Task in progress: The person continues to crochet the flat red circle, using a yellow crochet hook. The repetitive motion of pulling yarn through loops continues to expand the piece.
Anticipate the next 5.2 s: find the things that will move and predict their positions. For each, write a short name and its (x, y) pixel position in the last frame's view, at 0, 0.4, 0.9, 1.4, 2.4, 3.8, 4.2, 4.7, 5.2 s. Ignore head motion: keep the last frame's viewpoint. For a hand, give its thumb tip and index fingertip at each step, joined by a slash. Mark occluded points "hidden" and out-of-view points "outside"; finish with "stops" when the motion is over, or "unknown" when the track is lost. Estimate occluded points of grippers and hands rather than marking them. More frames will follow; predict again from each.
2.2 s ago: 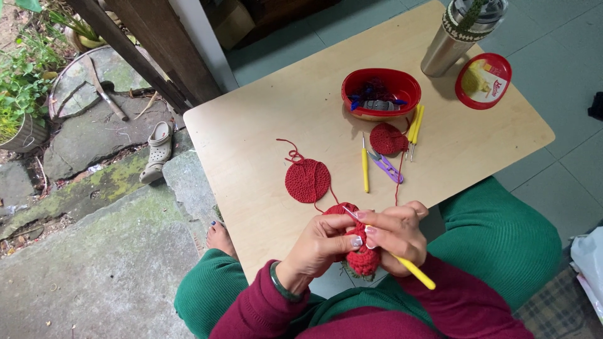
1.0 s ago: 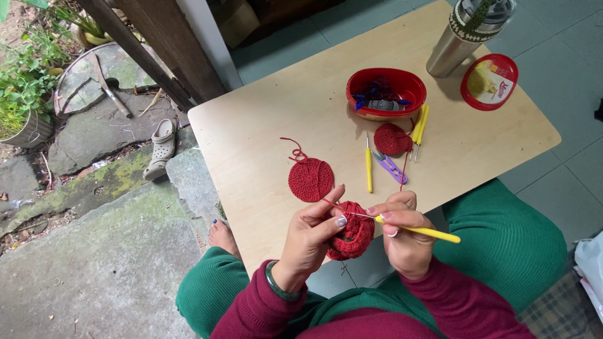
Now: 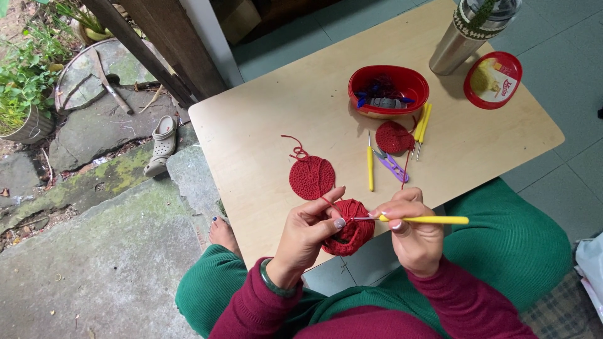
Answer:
yellow crochet hook: (413, 219) (414, 232) (392, 201) (392, 253) (400, 244) (404, 239) (404, 240) (383, 256) (403, 243)
red crochet work in progress: (340, 239) (337, 246) (339, 231) (352, 237) (348, 247) (341, 232) (342, 232) (347, 235) (355, 240)
left hand: (344, 224)/(339, 190) (345, 237)/(344, 195) (354, 230)/(355, 190) (357, 226)/(354, 221) (352, 239)/(355, 199) (346, 219)/(346, 212) (345, 219)/(345, 213) (349, 221)/(347, 212) (354, 232)/(353, 206)
right hand: (395, 219)/(381, 219) (386, 231)/(378, 234) (389, 198)/(382, 202) (377, 243)/(366, 239) (376, 231)/(366, 240) (380, 231)/(379, 227) (379, 232)/(377, 229) (371, 234)/(360, 237) (382, 239)/(377, 235)

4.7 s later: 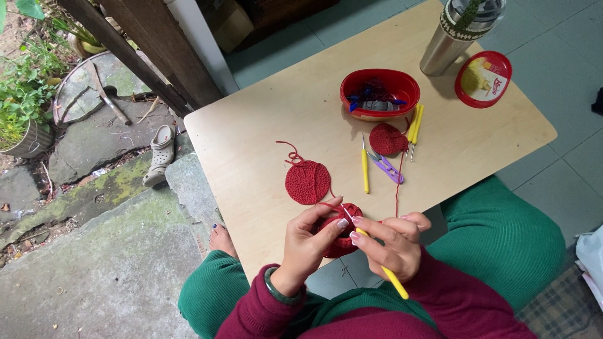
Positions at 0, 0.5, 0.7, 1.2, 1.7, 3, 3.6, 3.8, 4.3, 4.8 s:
yellow crochet hook: (377, 256) (394, 243) (385, 252) (400, 221) (399, 211) (390, 210) (385, 205) (383, 208) (374, 224) (384, 232)
red crochet work in progress: (341, 236) (350, 241) (345, 234) (342, 247) (330, 248) (336, 226) (346, 224) (340, 225) (341, 226) (336, 229)
left hand: (343, 223)/(341, 214) (348, 233)/(347, 208) (348, 226)/(350, 220) (340, 235)/(345, 209) (331, 238)/(343, 208) (339, 223)/(336, 207) (339, 217)/(336, 202) (332, 216)/(329, 206) (336, 217)/(311, 174) (325, 216)/(323, 176)
right hand: (364, 235)/(354, 239) (374, 239)/(369, 236) (366, 238)/(358, 233) (380, 223)/(377, 220) (382, 213)/(374, 217) (370, 209)/(363, 211) (372, 203)/(364, 209) (363, 209)/(356, 212) (347, 216)/(342, 215) (361, 217)/(352, 227)

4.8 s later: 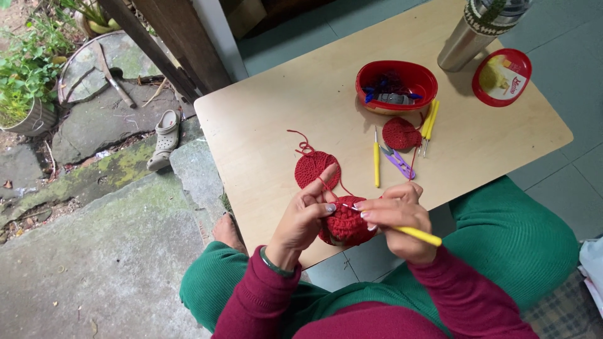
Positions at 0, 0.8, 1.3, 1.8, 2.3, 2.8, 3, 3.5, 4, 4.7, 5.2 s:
yellow crochet hook: (395, 226) (388, 194) (388, 217) (380, 236) (394, 209) (399, 208) (403, 209) (392, 199) (391, 217) (392, 197) (407, 232)
red crochet work in progress: (344, 221) (347, 217) (347, 217) (347, 220) (343, 223) (339, 231) (338, 233) (339, 227) (349, 220) (352, 231) (354, 225)
left hand: (333, 208)/(333, 168) (345, 212)/(337, 168) (347, 210)/(333, 168) (353, 215)/(329, 165) (344, 216)/(326, 166) (341, 226)/(339, 175) (339, 229)/(344, 180) (348, 223)/(345, 177) (353, 216)/(337, 173) (347, 221)/(349, 184) (348, 224)/(341, 182)
right hand: (372, 210)/(362, 220) (381, 192)/(375, 191) (367, 212)/(363, 209) (373, 224)/(360, 227) (383, 209)/(377, 207) (384, 212)/(378, 214) (387, 213)/(381, 215) (384, 200)/(379, 202) (375, 213)/(365, 214) (393, 199)/(382, 201) (381, 231)/(376, 227)

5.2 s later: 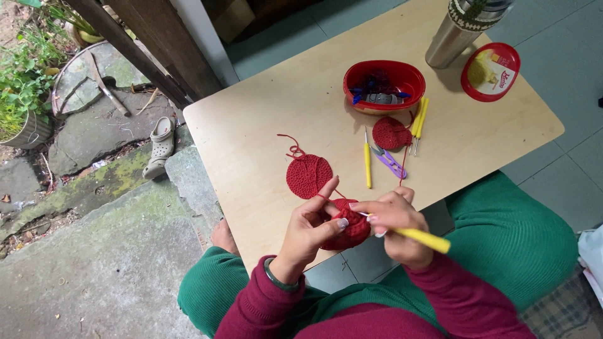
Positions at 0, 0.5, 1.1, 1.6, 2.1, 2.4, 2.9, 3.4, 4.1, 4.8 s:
yellow crochet hook: (400, 231) (398, 224) (393, 217) (379, 246) (394, 216) (398, 219) (400, 211) (402, 224) (403, 216) (395, 215)
red crochet work in progress: (350, 225) (337, 230) (349, 233) (346, 230) (344, 225) (333, 229) (331, 229) (332, 229) (332, 229) (350, 231)
left hand: (343, 225)/(335, 182) (342, 231)/(345, 189) (352, 227)/(348, 190) (352, 221)/(343, 185) (343, 220)/(331, 183) (341, 226)/(335, 190) (344, 230)/(340, 196) (343, 227)/(339, 191) (343, 224)/(338, 191) (354, 227)/(348, 199)
right hand: (374, 231)/(370, 227) (379, 232)/(366, 227) (379, 220)/(365, 217) (373, 234)/(359, 235) (379, 219)/(369, 215) (380, 218)/(370, 220) (386, 213)/(375, 216) (381, 220)/(374, 227) (386, 217)/(374, 219) (380, 216)/(370, 215)

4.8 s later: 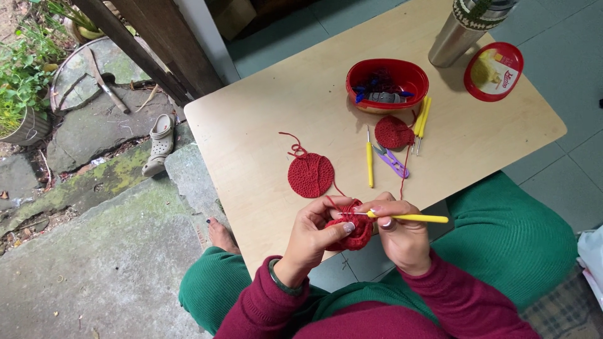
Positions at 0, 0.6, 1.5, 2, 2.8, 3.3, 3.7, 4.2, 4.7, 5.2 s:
yellow crochet hook: (396, 217) (390, 225) (399, 204) (385, 249) (400, 197) (391, 213) (392, 222) (386, 218) (390, 213) (393, 214)
red crochet work in progress: (350, 233) (355, 230) (347, 250) (349, 244) (347, 223) (348, 229) (349, 229) (348, 222) (343, 223) (339, 225)
left hand: (354, 228)/(348, 200) (356, 220)/(343, 184) (343, 235)/(356, 204) (354, 238)/(360, 194) (343, 214)/(347, 188) (351, 223)/(352, 192) (357, 226)/(355, 204) (350, 217)/(342, 185) (345, 214)/(328, 175) (345, 218)/(328, 180)
right hand: (380, 218)/(371, 217) (374, 220)/(362, 221) (391, 213)/(375, 220) (363, 244)/(357, 243) (390, 198)/(378, 202) (380, 215)/(366, 214) (377, 224)/(363, 216) (370, 216)/(359, 212) (378, 213)/(366, 210) (382, 216)/(370, 215)

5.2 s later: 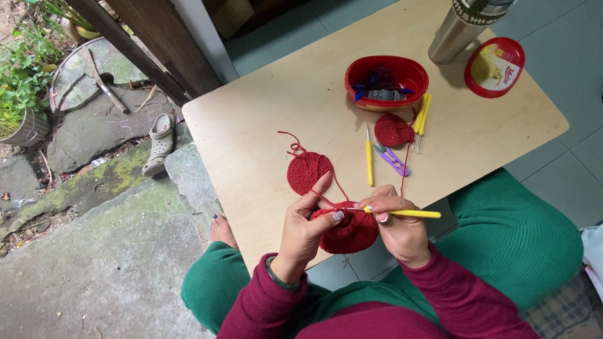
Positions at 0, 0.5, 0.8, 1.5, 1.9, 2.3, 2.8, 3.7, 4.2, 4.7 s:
yellow crochet hook: (392, 212) (395, 214) (397, 207) (389, 212) (375, 233) (394, 214) (399, 204) (368, 239) (391, 217) (389, 204)
red crochet work in progress: (337, 223) (333, 225) (332, 224) (349, 227) (344, 226) (350, 224) (338, 237) (340, 229) (330, 233) (334, 229)
left hand: (344, 216)/(327, 178) (343, 221)/(329, 179) (344, 221)/(331, 180) (354, 224)/(341, 185) (350, 215)/(334, 180) (347, 216)/(332, 177) (341, 223)/(339, 186) (346, 217)/(335, 179) (333, 223)/(333, 180) (339, 222)/(328, 172)
right hand: (380, 214)/(368, 213) (381, 214)/(369, 216) (384, 206)/(371, 207) (375, 211)/(364, 210) (357, 225)/(352, 225) (380, 215)/(372, 214) (388, 207)/(378, 209) (358, 224)/(345, 230) (374, 215)/(366, 217) (378, 207)/(369, 206)

